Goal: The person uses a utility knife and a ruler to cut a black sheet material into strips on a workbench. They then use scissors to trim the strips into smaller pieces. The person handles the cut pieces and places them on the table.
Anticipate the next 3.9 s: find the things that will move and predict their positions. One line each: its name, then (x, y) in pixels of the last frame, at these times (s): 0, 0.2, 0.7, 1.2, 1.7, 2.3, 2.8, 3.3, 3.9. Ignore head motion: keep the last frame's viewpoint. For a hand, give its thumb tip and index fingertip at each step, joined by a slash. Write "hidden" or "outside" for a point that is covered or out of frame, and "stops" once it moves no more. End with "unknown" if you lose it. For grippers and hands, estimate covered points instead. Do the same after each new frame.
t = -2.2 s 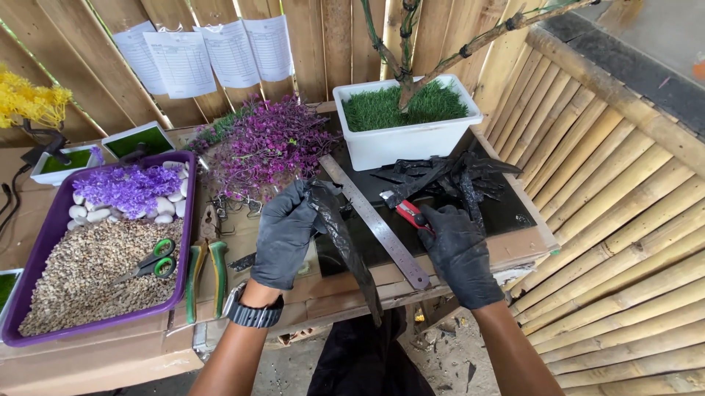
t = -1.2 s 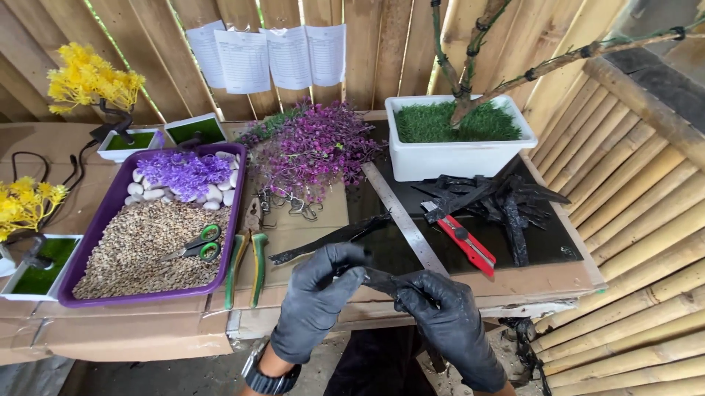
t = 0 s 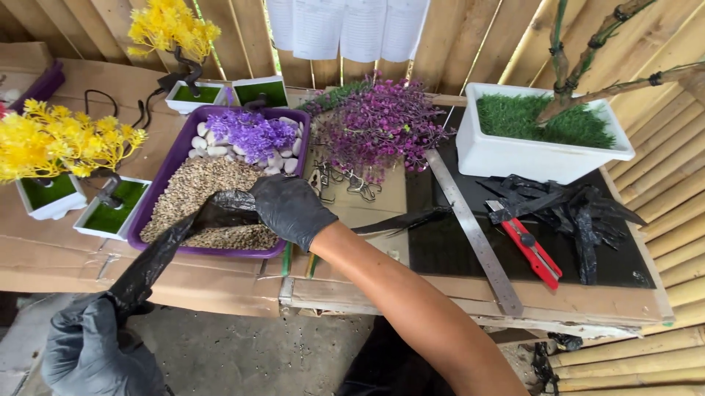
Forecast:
green-handled scissors: (370, 214) (410, 216) (504, 219) (566, 272) (550, 268) (549, 278) (519, 274) (543, 294) (520, 306)
long black plastic strip: (163, 249) (189, 248) (401, 226) (501, 260) (492, 269) (477, 231) (468, 221) (461, 209) (437, 218)
left hand: (101, 300)/(108, 313) (123, 298)/(118, 286) (354, 239)/(368, 234) (499, 250)/(501, 232) (499, 205)/(497, 205) (486, 147)/(482, 154) (485, 145)/(480, 151) (437, 127)/(436, 130) (464, 289)/(461, 280)
right hand: (275, 195)/(270, 201) (293, 191)/(271, 191) (476, 237)/(474, 209) (496, 252)/(536, 239) (513, 244)/(501, 249) (513, 260)/(498, 259) (469, 269)/(485, 258) (489, 275)/(498, 268) (474, 286)/(485, 279)

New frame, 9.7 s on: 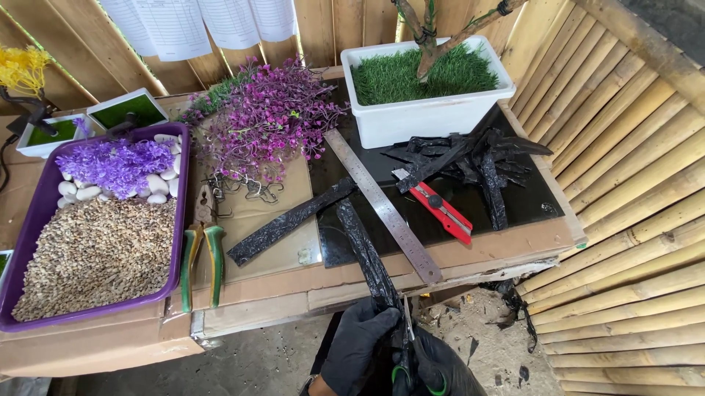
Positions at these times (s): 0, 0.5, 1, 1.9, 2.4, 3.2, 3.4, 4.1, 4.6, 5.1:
green-handled scissors: hidden hidden (410, 339) (414, 327) (432, 312) (447, 351) (438, 360) (434, 357) (438, 361) (454, 335)
long black plastic strip: (370, 264) (383, 266) (394, 267) (401, 279) (412, 302) (409, 310) (418, 307) (410, 310) (405, 319) (334, 286)
left hand: (399, 308)/(400, 312) (401, 324)/(404, 313) (403, 332)/(404, 317) (401, 344)/(400, 341) (401, 358)/(395, 353) (379, 362)/(369, 285) (425, 334)/(434, 297) (416, 304)/(415, 316) (408, 319)/(406, 311) (340, 274)/(344, 271)

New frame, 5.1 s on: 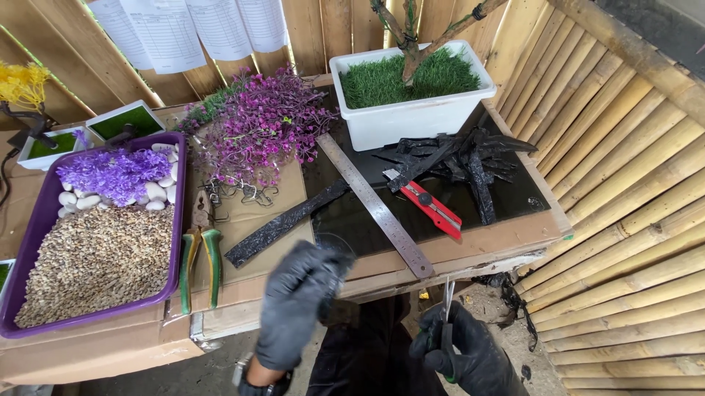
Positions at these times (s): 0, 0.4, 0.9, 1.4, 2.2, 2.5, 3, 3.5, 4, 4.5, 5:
green-handled scissors: (446, 326) (424, 326) (471, 319) (459, 314) (383, 210) (376, 210) (362, 210) stops
long black plastic strip: (328, 280) (284, 222) (474, 149) (435, 184) stops
long black plastic strip: (286, 222) (286, 222) (286, 222) (286, 222) (303, 213) (324, 219) (354, 229) (337, 241) (336, 260) (331, 259) (311, 262)
left hand: (334, 269)/(337, 265) (314, 145)/(321, 135) (441, 92)/(448, 89) (360, 159)/(376, 123) (317, 190)/(321, 177) (323, 207)/(328, 199) (347, 263)/(349, 241) (340, 257)/(336, 264) (329, 257)/(327, 257) (326, 262)/(321, 261) (290, 249)/(282, 215)
right hand: (425, 357)/(424, 321) (400, 353)/(404, 324) (449, 341)/(447, 319) (431, 339)/(432, 317) (374, 229)/(382, 204) (342, 239)/(350, 212) (360, 248)/(351, 240) (351, 284)/(362, 252) (372, 256)/(362, 250) (357, 292)/(361, 274) (360, 310)/(360, 300)

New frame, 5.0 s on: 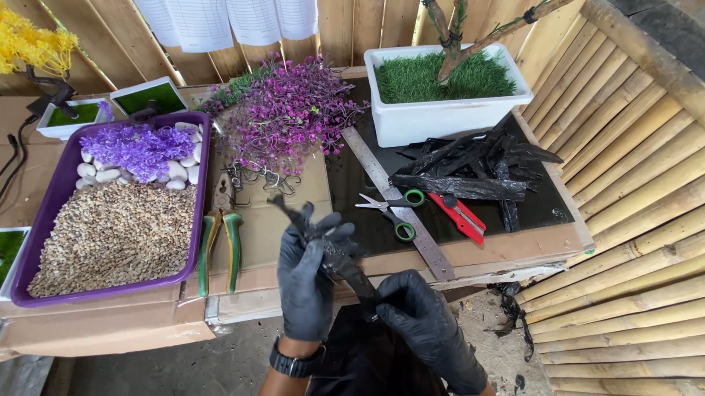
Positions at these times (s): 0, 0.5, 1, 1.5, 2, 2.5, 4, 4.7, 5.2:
green-handled scissors: (390, 207) (390, 207) (390, 207) (390, 207) (388, 207) (388, 210) (392, 314) (402, 315) (404, 318)
long black plastic strip: (333, 255) (332, 270) (339, 255) (336, 252) (336, 251) (325, 247) (321, 228) (331, 236) (331, 241)
left hand: (318, 240)/(309, 205) (276, 207)/(317, 192) (330, 313)/(334, 313) (377, 307)/(378, 309) (369, 287)/(374, 291) (361, 277)/(367, 278) (353, 262)/(360, 268) (370, 281)/(379, 274) (380, 285)/(388, 281)
right hand: (379, 307)/(380, 297) (400, 319)/(391, 312) (394, 297)/(386, 298) (393, 303)/(394, 302) (399, 217)/(387, 196) (428, 219)/(393, 204) (390, 333)/(384, 296) (406, 323)/(391, 306) (406, 317)/(391, 309)

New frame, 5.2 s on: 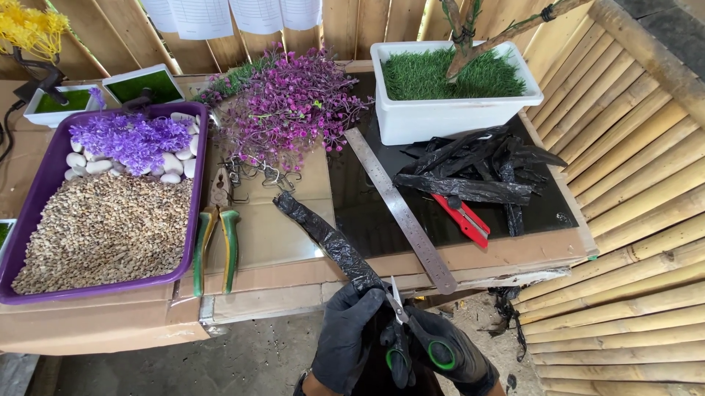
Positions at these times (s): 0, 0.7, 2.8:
green-handled scissors: (404, 322) (403, 330) (400, 344)
long black plastic strip: (333, 243) (337, 255) (363, 272)
left hand: (381, 289)/(389, 284) (391, 304)/(396, 308) (384, 309)/(398, 308)
right hand: (406, 321)/(390, 312) (426, 346)/(407, 318) (406, 353)/(405, 334)

